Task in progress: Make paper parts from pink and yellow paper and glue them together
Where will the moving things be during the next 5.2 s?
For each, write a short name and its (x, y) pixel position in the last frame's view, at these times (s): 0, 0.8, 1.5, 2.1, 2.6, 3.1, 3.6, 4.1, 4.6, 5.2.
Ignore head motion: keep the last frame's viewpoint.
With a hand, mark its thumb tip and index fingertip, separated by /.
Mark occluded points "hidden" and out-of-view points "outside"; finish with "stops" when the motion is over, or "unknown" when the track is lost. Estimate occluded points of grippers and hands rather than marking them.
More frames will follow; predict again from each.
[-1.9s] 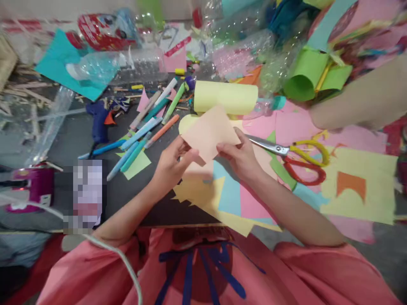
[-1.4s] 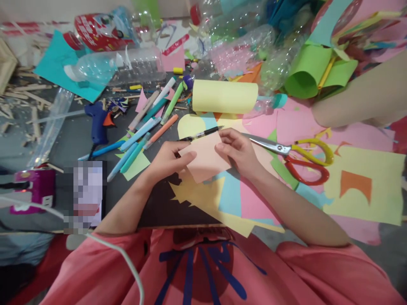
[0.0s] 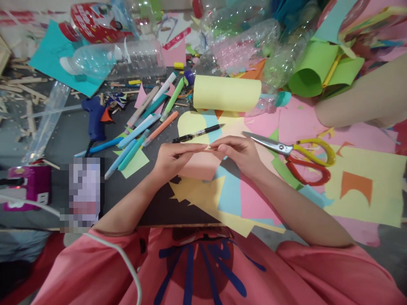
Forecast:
left hand: (195, 149)/(206, 149) (206, 157)/(205, 141) (206, 149)/(206, 150) (201, 146)/(201, 145) (204, 148)/(203, 148) (201, 147)/(202, 146) (198, 145)/(200, 144) (201, 147)/(203, 147) (205, 151)/(207, 152) (205, 152)/(203, 155)
right hand: (215, 146)/(208, 149) (209, 151)/(207, 149) (209, 151)/(207, 150) (210, 148)/(208, 147) (210, 150)/(208, 149) (212, 151)/(210, 146) (215, 144)/(211, 143) (212, 148)/(210, 146) (207, 152)/(208, 155) (206, 153)/(207, 158)

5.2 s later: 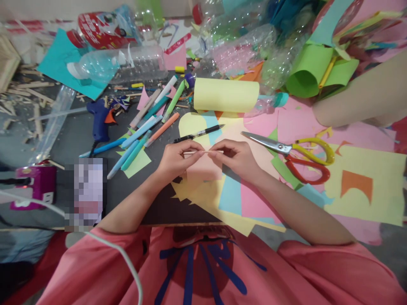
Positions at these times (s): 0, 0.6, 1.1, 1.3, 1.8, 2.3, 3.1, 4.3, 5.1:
pale pink paper piece: (204, 165) (205, 156) (206, 163) (206, 163) (205, 163) (205, 162) (205, 164) (204, 160) (206, 161)
left hand: (205, 152)/(204, 154) (198, 142)/(195, 142) (205, 150)/(205, 150) (206, 149)/(207, 151) (206, 150)/(207, 148) (204, 151)/(207, 148) (207, 152)/(206, 153) (204, 148)/(202, 149) (205, 149)/(205, 149)
right hand: (206, 153)/(208, 157) (216, 141)/(219, 144) (211, 146)/(210, 151) (211, 148)/(209, 152) (211, 151)/(210, 150) (210, 151)/(213, 149) (209, 152)/(208, 156) (210, 148)/(212, 151) (209, 150)/(209, 151)

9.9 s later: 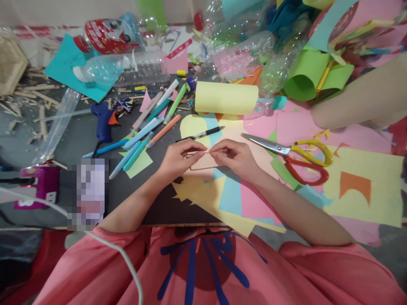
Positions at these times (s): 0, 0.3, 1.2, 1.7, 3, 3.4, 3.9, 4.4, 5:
left hand: (206, 152)/(206, 152) (206, 153)/(205, 151) (208, 153)/(208, 150) (206, 149)/(206, 153) (208, 149)/(204, 155) (210, 151)/(205, 154) (209, 153)/(199, 154) (210, 154)/(200, 157) (217, 162)/(202, 159)
right hand: (211, 154)/(209, 156) (210, 152)/(210, 153) (209, 152)/(210, 153) (208, 152)/(207, 150) (212, 150)/(216, 161) (210, 150)/(215, 159) (210, 157)/(214, 163) (205, 162)/(217, 168) (200, 167)/(217, 170)

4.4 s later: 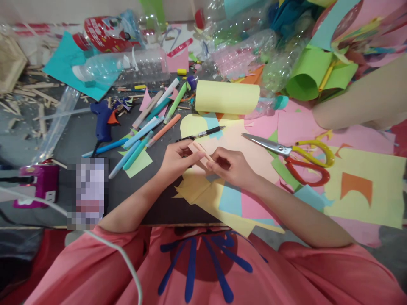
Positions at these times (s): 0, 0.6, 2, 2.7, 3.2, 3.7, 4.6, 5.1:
pale pink paper piece: (201, 155) (202, 157) (207, 163) (207, 161) (219, 144) (223, 137) stops
blue hot glue gun: (103, 119) (103, 119) (103, 119) (101, 114) (136, 124) (174, 135) stops
left hand: (211, 154)/(200, 157) (217, 162)/(202, 159) (218, 162)/(203, 162) (115, 124)/(100, 126) unknown
right hand: (205, 162)/(217, 168) (200, 167)/(217, 170) (202, 167)/(210, 170) (203, 166)/(214, 165) (216, 144)/(223, 148) (220, 137)/(227, 141) stops

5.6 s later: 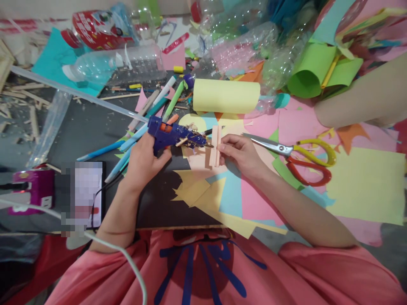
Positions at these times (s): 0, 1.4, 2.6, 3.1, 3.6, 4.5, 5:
blue hot glue gun: (169, 135) (100, 106) (89, 124) stops
left hand: (164, 147)/(164, 133) (127, 123)/(105, 118) (217, 161)/(205, 141) (210, 159)/(203, 142) (209, 160)/(204, 144) (206, 155)/(210, 155) (208, 154)/(210, 153)
right hand: (216, 146)/(220, 151) (211, 154)/(217, 157) (212, 150)/(214, 152) (210, 151)/(211, 153) (211, 153)/(214, 153) (212, 148)/(218, 153) (209, 154)/(213, 153)

